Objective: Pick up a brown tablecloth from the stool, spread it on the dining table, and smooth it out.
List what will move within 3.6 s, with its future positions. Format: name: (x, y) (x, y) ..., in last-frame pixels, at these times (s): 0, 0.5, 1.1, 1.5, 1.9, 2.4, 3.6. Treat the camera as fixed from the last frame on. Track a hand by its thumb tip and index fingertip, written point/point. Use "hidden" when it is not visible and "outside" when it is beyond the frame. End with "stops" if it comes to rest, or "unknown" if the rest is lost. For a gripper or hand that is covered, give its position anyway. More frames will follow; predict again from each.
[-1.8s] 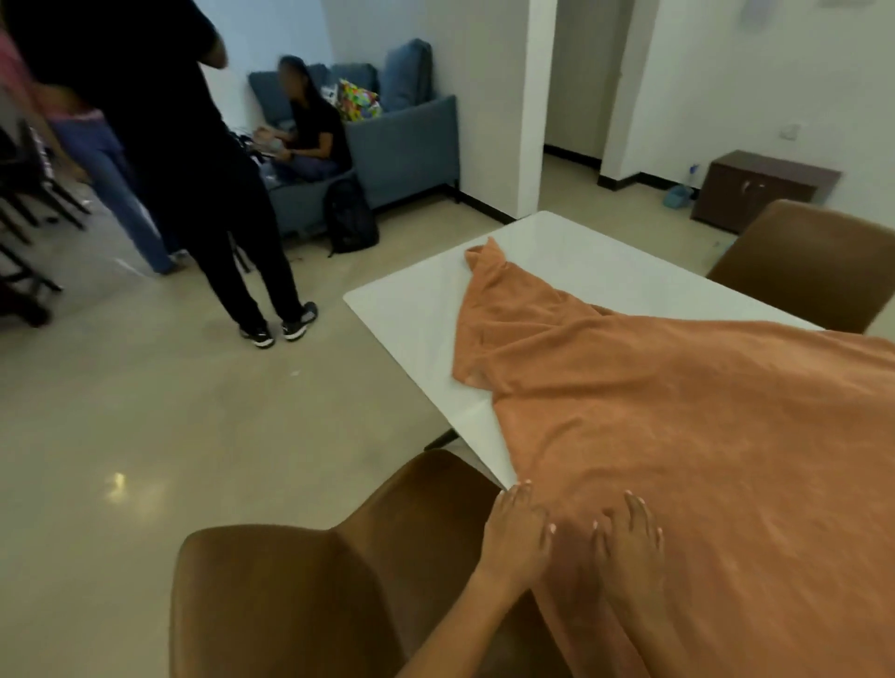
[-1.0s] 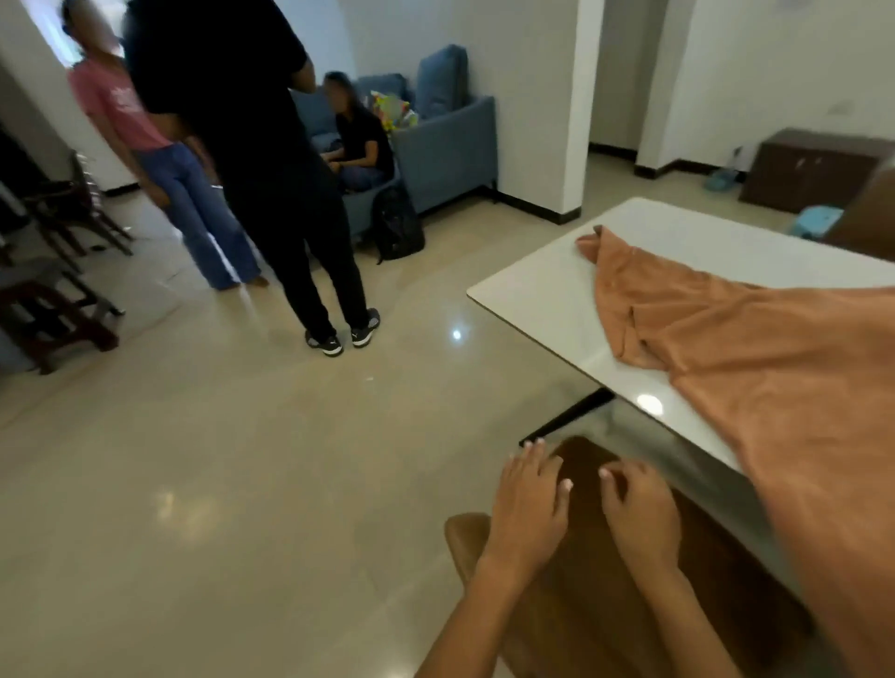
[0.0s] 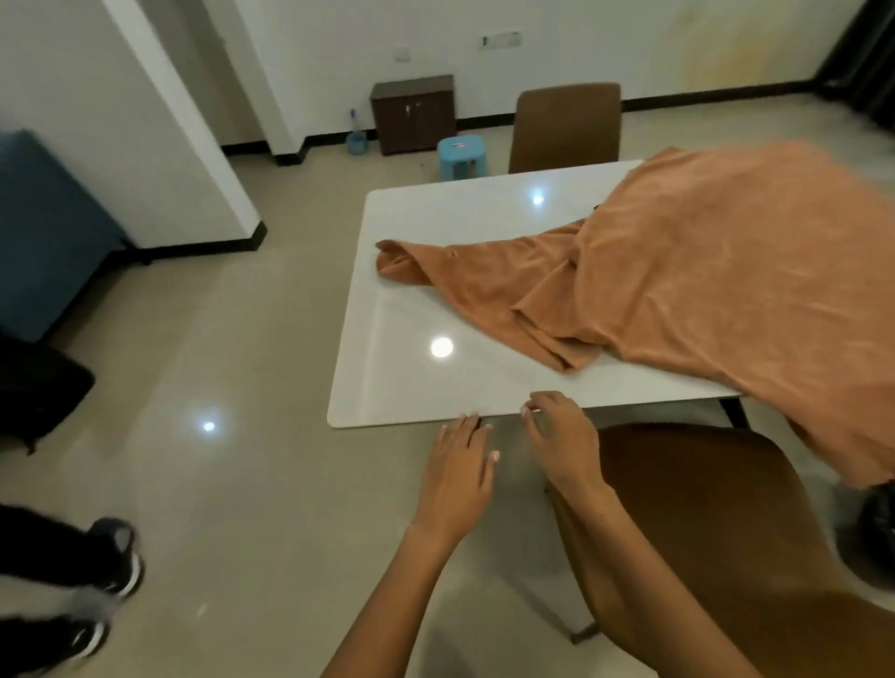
brown tablecloth: (713, 266) (713, 266) (713, 266) (626, 273) (597, 242) (595, 263) (572, 271)
left hand: (496, 448)/(488, 429) (430, 344)/(445, 333) (447, 269)/(459, 271) (450, 240)/(473, 245) (442, 222)/(471, 212) (421, 244)/(420, 246) (428, 254)/(440, 257)
right hand: (528, 409)/(528, 405) (487, 353)/(493, 352) (502, 316)/(525, 304) (500, 251)/(501, 241) (475, 163)/(475, 155) (471, 253)/(480, 253) (414, 265)/(411, 264)

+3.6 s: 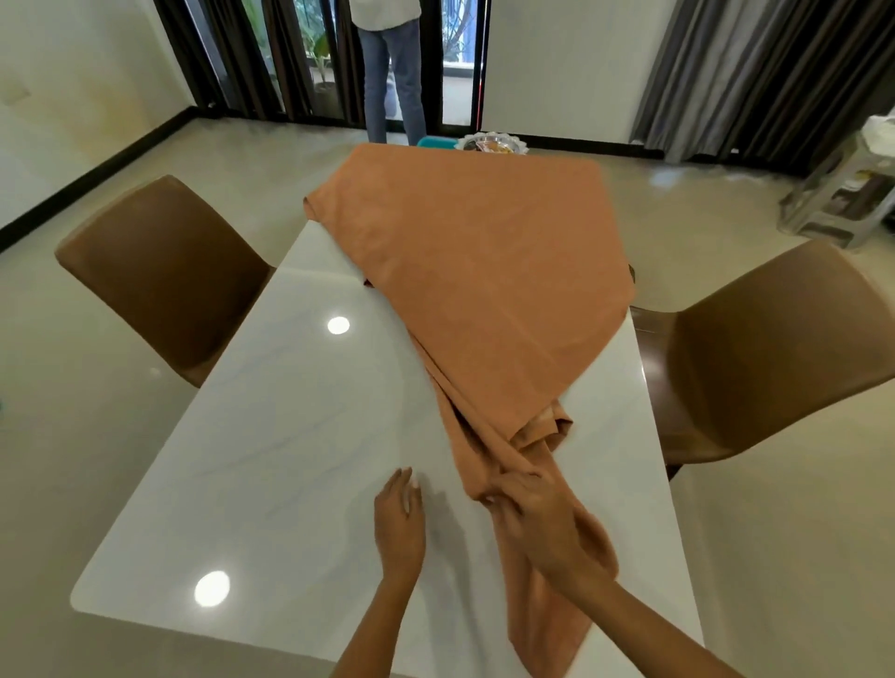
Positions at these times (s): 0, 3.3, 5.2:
brown tablecloth: (489, 328) (436, 345) hidden
left hand: (412, 482)/(408, 469) (331, 498)/(321, 467) unknown
right hand: (493, 498)/(489, 502) (495, 550)/(535, 530) unknown

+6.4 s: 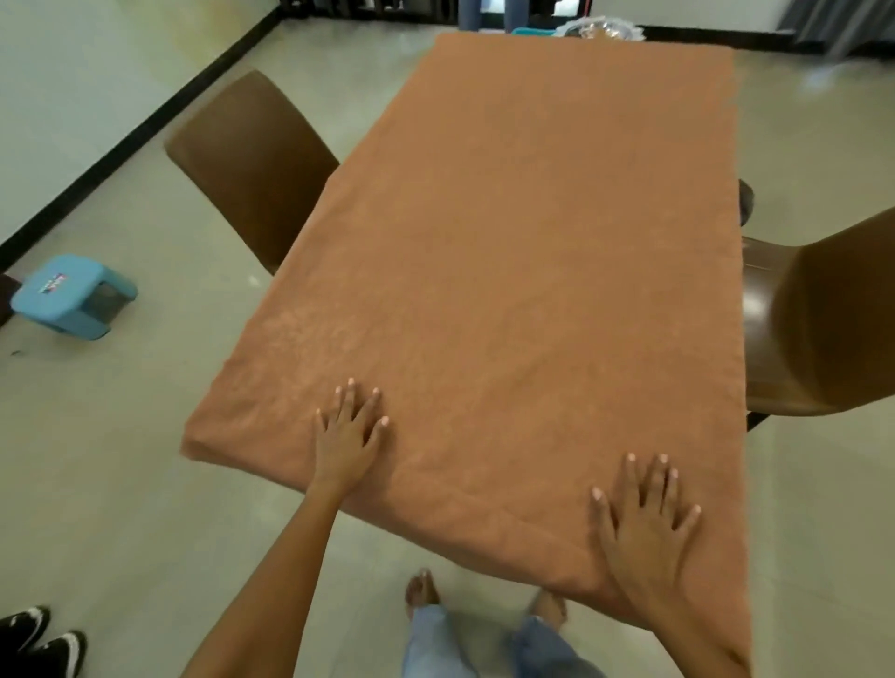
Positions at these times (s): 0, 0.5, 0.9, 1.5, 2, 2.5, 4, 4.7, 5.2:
brown tablecloth: (538, 238) (490, 250) (446, 256) (440, 245) (399, 228) (389, 223) (560, 243) stops
left hand: (386, 417)/(372, 388) (314, 516)/(325, 421) (288, 468)/(317, 449) (251, 436)/(250, 397) (194, 395)/(186, 394) (178, 393)/(173, 420) (253, 405)/(258, 370) (266, 410)/(269, 368) (253, 420)/(258, 379)
right hand: (599, 492)/(632, 465) (408, 464)/(438, 427) (404, 466)/(428, 423) (366, 420)/(399, 392) (324, 417)/(364, 418) (302, 416)/(355, 386) (334, 423)/(379, 403) (368, 443)/(406, 418) (356, 458)/(395, 434)

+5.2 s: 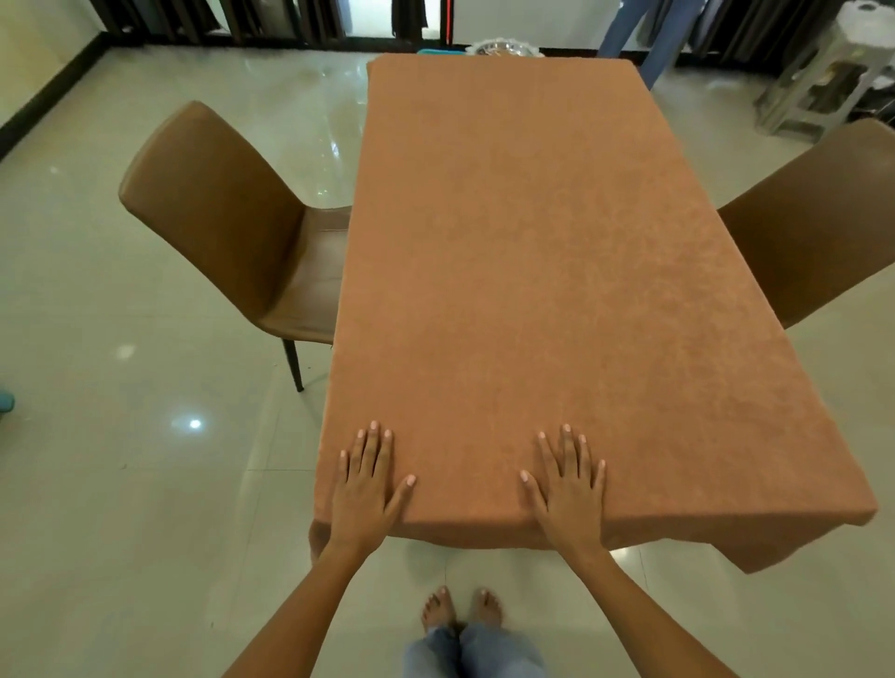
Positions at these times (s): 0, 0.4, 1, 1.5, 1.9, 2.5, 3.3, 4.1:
brown tablecloth: (538, 238) (538, 238) (538, 238) (538, 238) (538, 238) (538, 238) (537, 221) (537, 265)
left hand: (405, 472)/(381, 430) (398, 439)/(394, 433) (279, 293)/(292, 298) (328, 152)/(345, 154) (378, 115)/(389, 103) (368, 108)/(381, 95) (376, 78)/(373, 78) (384, 91)/(390, 83)
right hand: (527, 472)/(545, 439) (485, 430)/(492, 420) (347, 301)/(350, 306) (370, 193)/(376, 194) (383, 142)/(404, 138) (360, 142)/(388, 144) (364, 121)/(385, 137) (381, 130)/(406, 158)

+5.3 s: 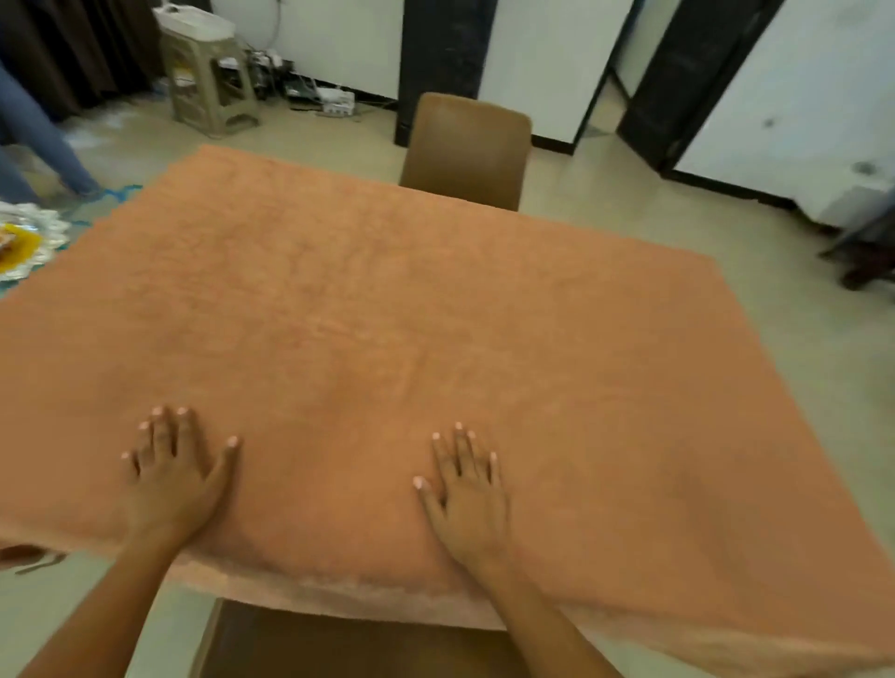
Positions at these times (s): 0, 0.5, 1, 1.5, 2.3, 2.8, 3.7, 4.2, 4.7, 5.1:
left hand: (232, 437)/(180, 416) (568, 534)/(513, 508) (782, 551)/(700, 534) (854, 509)/(786, 490) (822, 358)/(751, 344) (774, 337)/(735, 339) (695, 244)/(679, 267) (642, 189)/(653, 185) (521, 49)/(514, 57) (446, 19)/(439, 28)
right hand: (423, 477)/(437, 433) (634, 533)/(635, 522) (864, 589)/(839, 562) outside/(889, 552) (849, 463)/(836, 461) (769, 297)/(743, 284) (701, 216)/(692, 231) (634, 115)/(626, 124) (511, 42)/(506, 46) (416, 14)/(413, 17)

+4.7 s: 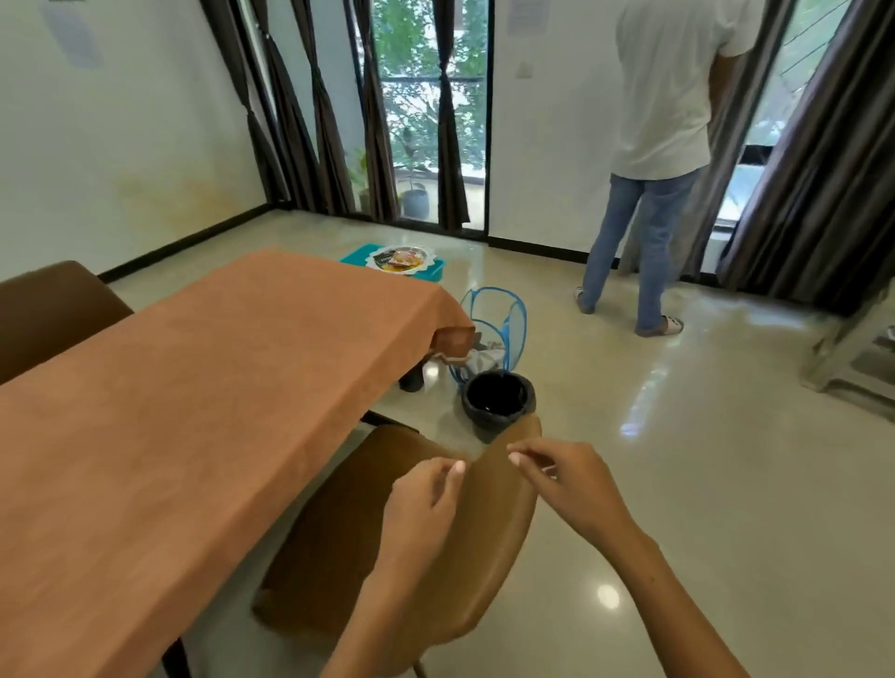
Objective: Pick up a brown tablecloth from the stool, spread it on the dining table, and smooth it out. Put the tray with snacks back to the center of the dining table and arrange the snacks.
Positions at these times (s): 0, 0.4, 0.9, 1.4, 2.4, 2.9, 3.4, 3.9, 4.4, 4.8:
ornate silver tray with snack packets: (400, 260) (400, 260) (400, 260) (400, 260) (401, 255) (400, 263) (388, 233) (350, 194) (248, 251) (166, 320)
left hand: (459, 463)/(467, 467) (538, 345)/(535, 348) (503, 274)/(504, 285) (460, 229)/(459, 237) (376, 248)/(368, 251) (374, 265)/(369, 263) (361, 239)/(349, 237) (321, 205)/(306, 202) (228, 270)/(204, 272) (161, 344)/(127, 359)
right hand: (510, 458)/(503, 453) (579, 325)/(572, 325) (526, 267)/(522, 271) (475, 224)/(473, 228) (424, 250)/(429, 245) (428, 254)/(430, 251) (418, 226)/(421, 220) (387, 186)/(386, 179) (283, 228)/(276, 222) (203, 282)/(192, 278)

